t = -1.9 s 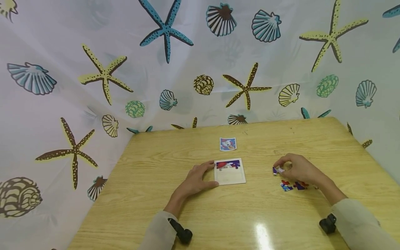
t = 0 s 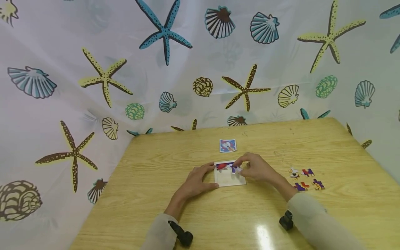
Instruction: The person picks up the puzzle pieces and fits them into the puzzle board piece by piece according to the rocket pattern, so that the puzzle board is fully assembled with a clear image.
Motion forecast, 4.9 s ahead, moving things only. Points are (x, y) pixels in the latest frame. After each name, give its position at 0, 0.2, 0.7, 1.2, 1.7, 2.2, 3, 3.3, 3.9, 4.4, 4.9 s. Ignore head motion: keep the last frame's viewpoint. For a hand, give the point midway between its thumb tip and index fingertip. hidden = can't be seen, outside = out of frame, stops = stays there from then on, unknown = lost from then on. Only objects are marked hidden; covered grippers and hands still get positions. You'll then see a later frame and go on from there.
purple and white puzzle piece: (236, 169) (232, 171) (224, 172) stops
right hand: (223, 165) (219, 166) (211, 167) (209, 169) (209, 169) (209, 169) (208, 169) (212, 168) (221, 166) (230, 165) (241, 162)

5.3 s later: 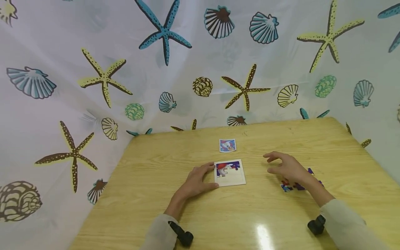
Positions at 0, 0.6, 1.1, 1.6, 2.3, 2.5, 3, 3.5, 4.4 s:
white puzzle piece with black spot: (294, 173) (294, 173) (294, 173) (294, 172) (294, 173) (292, 174) (281, 170) (268, 166) (243, 168)
right hand: (248, 159) (263, 157) (273, 162) (274, 166) (273, 168) (272, 168) (262, 165) (250, 162) (228, 163)

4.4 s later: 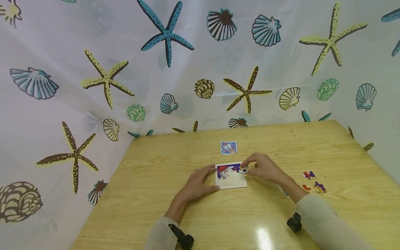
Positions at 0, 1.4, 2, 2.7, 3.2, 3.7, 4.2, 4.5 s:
white puzzle piece with black spot: (244, 170) (230, 174) stops
right hand: (229, 165) (217, 170) (216, 170) (217, 170) (219, 169) (231, 164) (252, 162) (262, 163)

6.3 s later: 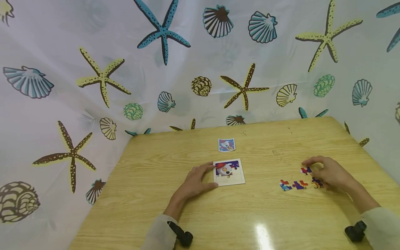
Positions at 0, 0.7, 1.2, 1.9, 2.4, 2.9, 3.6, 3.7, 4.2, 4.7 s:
red and purple puzzle piece: (306, 170) (303, 169) (288, 163) (269, 160) (256, 163) (246, 165) (236, 169) stops
right hand: (285, 164) (283, 163) (270, 160) (253, 158) (242, 160) (233, 162) (223, 166) stops

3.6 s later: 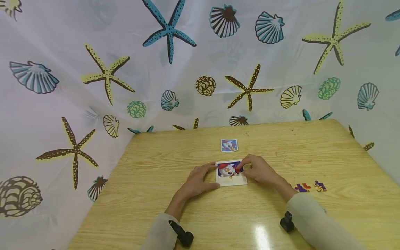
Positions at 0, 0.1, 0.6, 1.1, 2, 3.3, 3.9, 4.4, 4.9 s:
blue puzzle piece with red tip: (289, 188) (289, 188) (289, 188) (289, 188) hidden (288, 187) (284, 187) (268, 182) (248, 178)
right hand: (226, 166) (225, 167) (225, 167) (225, 168) (230, 166) (268, 179) (264, 179) (251, 176) (234, 173)

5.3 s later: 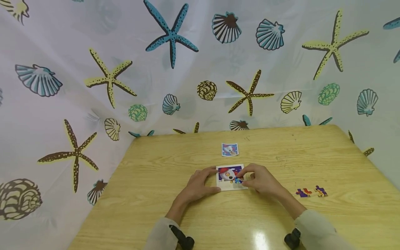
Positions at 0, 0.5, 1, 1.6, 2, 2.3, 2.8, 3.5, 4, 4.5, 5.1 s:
blue puzzle piece with red tip: (238, 181) (229, 181) (226, 182) (223, 185) stops
right hand: (225, 175) (217, 175) (214, 176) (213, 179) (213, 179) (213, 179) (212, 180) (213, 178) (225, 173) (238, 171) (250, 171)

